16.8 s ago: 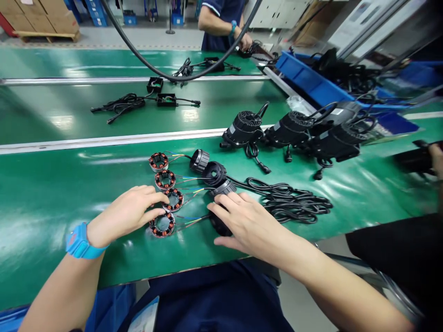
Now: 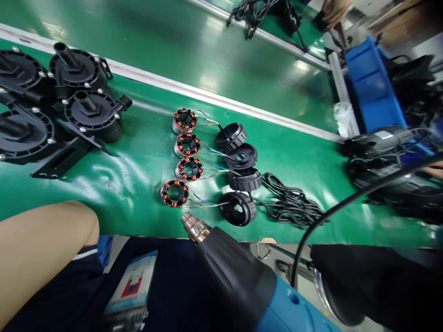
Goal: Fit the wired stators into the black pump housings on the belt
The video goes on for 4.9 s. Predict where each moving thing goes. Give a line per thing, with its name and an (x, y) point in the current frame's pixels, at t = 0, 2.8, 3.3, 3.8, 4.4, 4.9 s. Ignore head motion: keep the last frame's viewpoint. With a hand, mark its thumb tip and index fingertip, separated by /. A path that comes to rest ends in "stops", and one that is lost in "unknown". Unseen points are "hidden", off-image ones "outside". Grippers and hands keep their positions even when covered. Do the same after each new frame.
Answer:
black pump housing with bracket: (92, 113) (92, 113) (92, 113) (131, 132) (151, 141) (122, 186)
black ribbed end cap with cord: (238, 208) (238, 208) (238, 208) (246, 215) (271, 230) (271, 230)
bunch of black power cords: (291, 205) (291, 205) (291, 205) (291, 205) (291, 205) (308, 212)

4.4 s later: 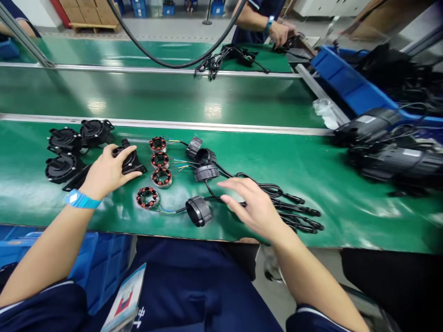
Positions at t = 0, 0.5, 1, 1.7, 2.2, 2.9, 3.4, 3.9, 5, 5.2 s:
copper-wound wired stator: (147, 197) (147, 197) (147, 197) (147, 197) (147, 197) (165, 217) (169, 219) (186, 233) (178, 198) (181, 199)
copper-wound wired stator: (162, 177) (162, 177) (162, 177) (162, 177) (164, 174) (147, 168) stops
black pump housing with bracket: (127, 160) (104, 184) (110, 189) (108, 187) (130, 231) (145, 218) (151, 227) (167, 240) (174, 204) (179, 206)
black ribbed end cap with cord: (199, 210) (199, 210) (199, 210) (199, 210) (194, 224) (186, 246) (191, 254) (191, 261) (219, 215) (228, 208)
bunch of black power cords: (284, 207) (276, 205) (263, 196) (266, 195) (268, 195) stops
left hand: (139, 172)/(132, 146) (74, 180)/(96, 161) (79, 190)/(107, 174) (78, 191)/(103, 178) (118, 212)/(151, 205) (144, 200)/(166, 205) (153, 200)/(170, 210) (108, 220)/(118, 191) (182, 212)/(183, 208) (189, 216)/(185, 210)
right hand: (222, 196)/(217, 184) (253, 223)/(251, 210) (258, 201)/(261, 192) (222, 170)/(213, 171) (169, 180)/(167, 177) (173, 231)/(163, 207) (166, 249)/(159, 209) (174, 246)/(165, 223) (206, 283)/(201, 228) (199, 217)/(231, 182)

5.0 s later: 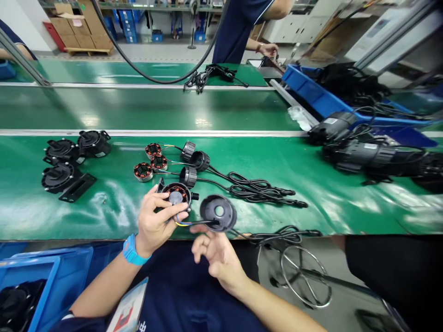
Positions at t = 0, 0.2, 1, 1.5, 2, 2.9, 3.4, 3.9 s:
copper-wound wired stator: (177, 197) (180, 197) (180, 203) (180, 206) hidden hidden hidden hidden
black pump housing with bracket: (175, 198) (178, 199) (185, 212) (179, 206) (180, 202) (191, 207) (256, 212) (317, 139)
black ribbed end cap with cord: (217, 213) (225, 204) (192, 191) (187, 187) (183, 197) (191, 206) (263, 215) (338, 126)
left hand: (182, 211)/(183, 206) (189, 213)/(185, 208) (181, 221)/(184, 213) (176, 212)/(177, 204) (197, 213)/(192, 158) (185, 212)/(198, 188) (190, 228)/(197, 210) (189, 229)/(192, 213)
right hand: (210, 275)/(201, 226) (198, 210)/(225, 178) (186, 205)/(179, 173) (189, 208)/(177, 173) (188, 212)/(169, 184) (192, 222)/(200, 186) (297, 230)/(281, 183) (357, 126)/(348, 126)

